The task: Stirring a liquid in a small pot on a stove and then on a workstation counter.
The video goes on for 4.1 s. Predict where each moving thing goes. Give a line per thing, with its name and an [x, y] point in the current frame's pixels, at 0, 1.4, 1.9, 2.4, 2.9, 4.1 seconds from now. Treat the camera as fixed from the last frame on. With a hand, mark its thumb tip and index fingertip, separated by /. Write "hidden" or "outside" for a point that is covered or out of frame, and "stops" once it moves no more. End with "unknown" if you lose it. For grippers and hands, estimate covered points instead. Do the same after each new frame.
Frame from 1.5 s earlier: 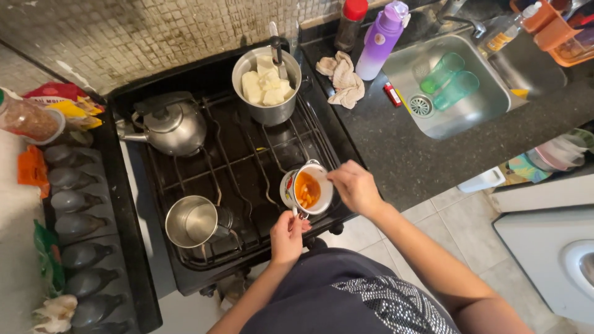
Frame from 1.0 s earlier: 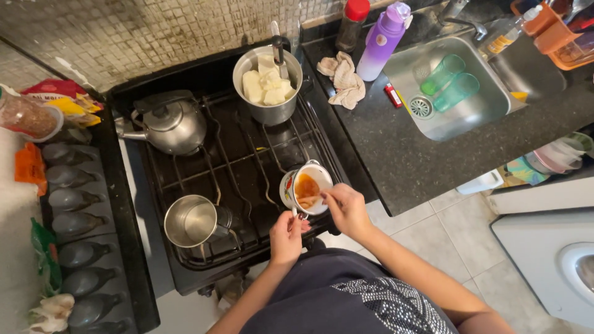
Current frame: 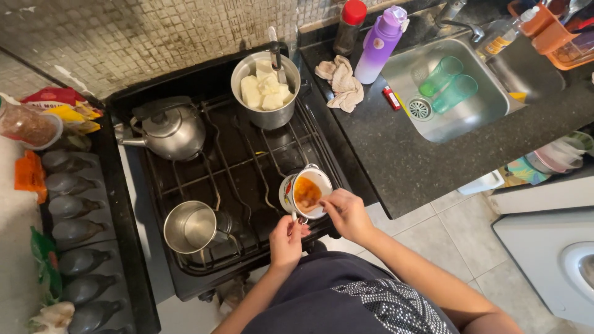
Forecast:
small clear plastic spoon: [315, 205] [303, 201] [307, 176] [308, 173] [307, 176] [295, 203]
left hand: [299, 221]/[301, 222] [294, 217]/[302, 219] [288, 217]/[296, 219] stops
right hand: [325, 204]/[322, 202] [312, 209]/[307, 204] [321, 168]/[317, 169] [316, 163]/[312, 164] [314, 168]/[311, 170] [301, 205]/[296, 203]

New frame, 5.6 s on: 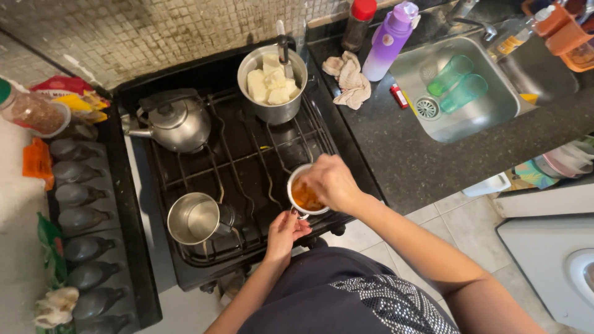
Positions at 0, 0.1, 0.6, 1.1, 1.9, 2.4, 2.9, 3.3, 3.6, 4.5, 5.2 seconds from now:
small clear plastic spoon: [304, 186] [306, 188] [314, 199] [318, 199] [318, 188] [317, 193] [319, 197] [311, 190] [302, 193] [295, 191] [305, 187]
right hand: [310, 186]/[305, 185] [305, 193]/[300, 190] [322, 198]/[321, 195] [332, 203]/[323, 200] [327, 187]/[321, 179] [332, 195]/[321, 187] [334, 202]/[325, 196] [325, 196]/[314, 187] [316, 201]/[306, 193] [308, 199]/[298, 192] [320, 191]/[311, 182]

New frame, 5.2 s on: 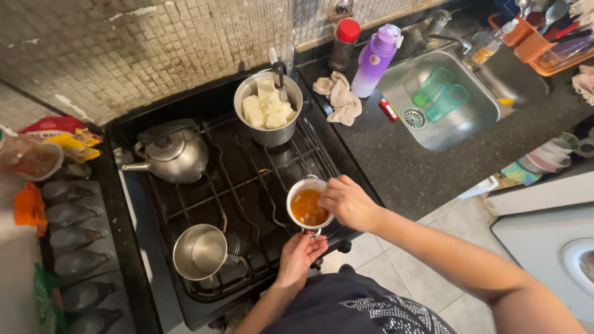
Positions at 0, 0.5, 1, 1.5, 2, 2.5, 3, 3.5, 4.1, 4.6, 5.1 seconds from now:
small white enamel pot: [310, 204] [310, 203] [310, 203] [308, 204] [308, 205] [309, 206] [301, 191] [310, 199] [311, 210] stops
small clear plastic spoon: [316, 210] [316, 209] [315, 213] [307, 217] [308, 208] [313, 204] [317, 200] [326, 205] [310, 223] [304, 218] [306, 207]
left hand: [306, 233]/[314, 235] [305, 233]/[313, 235] [307, 233]/[314, 235] [306, 234]/[312, 236] [306, 235]/[313, 237] [308, 235]/[313, 239] [294, 221]/[303, 225] [306, 228]/[314, 233] [310, 239]/[316, 245] [308, 241]/[317, 242] [312, 236]/[320, 238]
right hand: [331, 212]/[321, 204] [332, 217]/[323, 208] [326, 225]/[319, 219] [318, 229]/[311, 222] [322, 218]/[311, 208] [327, 213]/[317, 204] [328, 203]/[321, 196] [333, 203]/[330, 197] [325, 227]/[316, 222] [316, 226]/[306, 220] [319, 217]/[311, 206]

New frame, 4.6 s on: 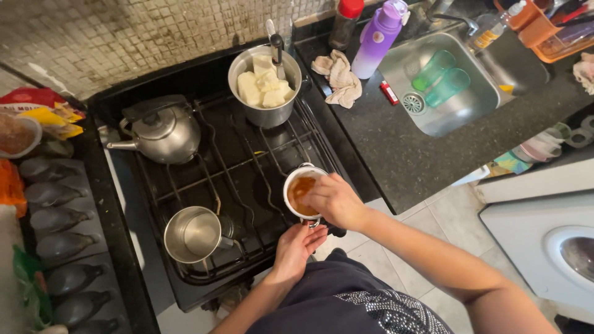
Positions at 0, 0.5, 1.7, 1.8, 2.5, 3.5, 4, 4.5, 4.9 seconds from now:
small clear plastic spoon: [303, 200] [304, 189] [307, 185] [316, 198] [315, 198] [313, 187] [311, 183] [306, 194] [305, 195]
right hand: [315, 209]/[305, 202] [318, 199]/[309, 188] [320, 194]/[312, 185] [327, 204]/[318, 195] [329, 205]/[319, 198] [327, 187]/[319, 178] [324, 189]/[317, 181] [319, 196]/[312, 191] [316, 197]/[309, 192]

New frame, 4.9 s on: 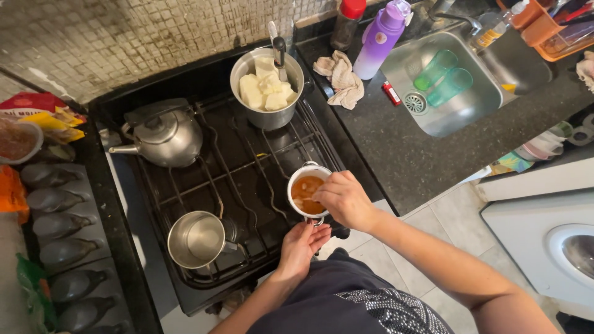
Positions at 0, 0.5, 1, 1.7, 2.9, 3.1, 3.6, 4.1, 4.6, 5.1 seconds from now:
small clear plastic spoon: [310, 199] [310, 196] [320, 195] [324, 204] [324, 198] [309, 199] [313, 191] [321, 193] [319, 208] [308, 203]
right hand: [321, 201]/[315, 196] [324, 198]/[317, 192] [334, 197]/[325, 190] [337, 213]/[327, 206] [338, 205]/[328, 196] [319, 211]/[309, 204] [324, 197]/[316, 187] [330, 201]/[325, 193] [330, 216]/[323, 209] [320, 210]/[311, 204]

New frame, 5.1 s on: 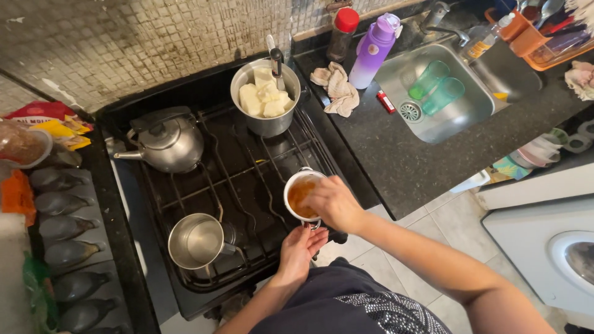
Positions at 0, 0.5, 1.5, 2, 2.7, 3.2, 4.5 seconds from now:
small clear plastic spoon: [303, 203] [310, 190] [309, 202] [301, 201] [314, 210] [300, 199] [317, 203]
right hand: [315, 210]/[306, 205] [320, 198]/[313, 187] [319, 213]/[312, 208] [312, 211]/[301, 205] [325, 213]/[317, 210] [312, 209]/[302, 203] [329, 207]/[319, 199]

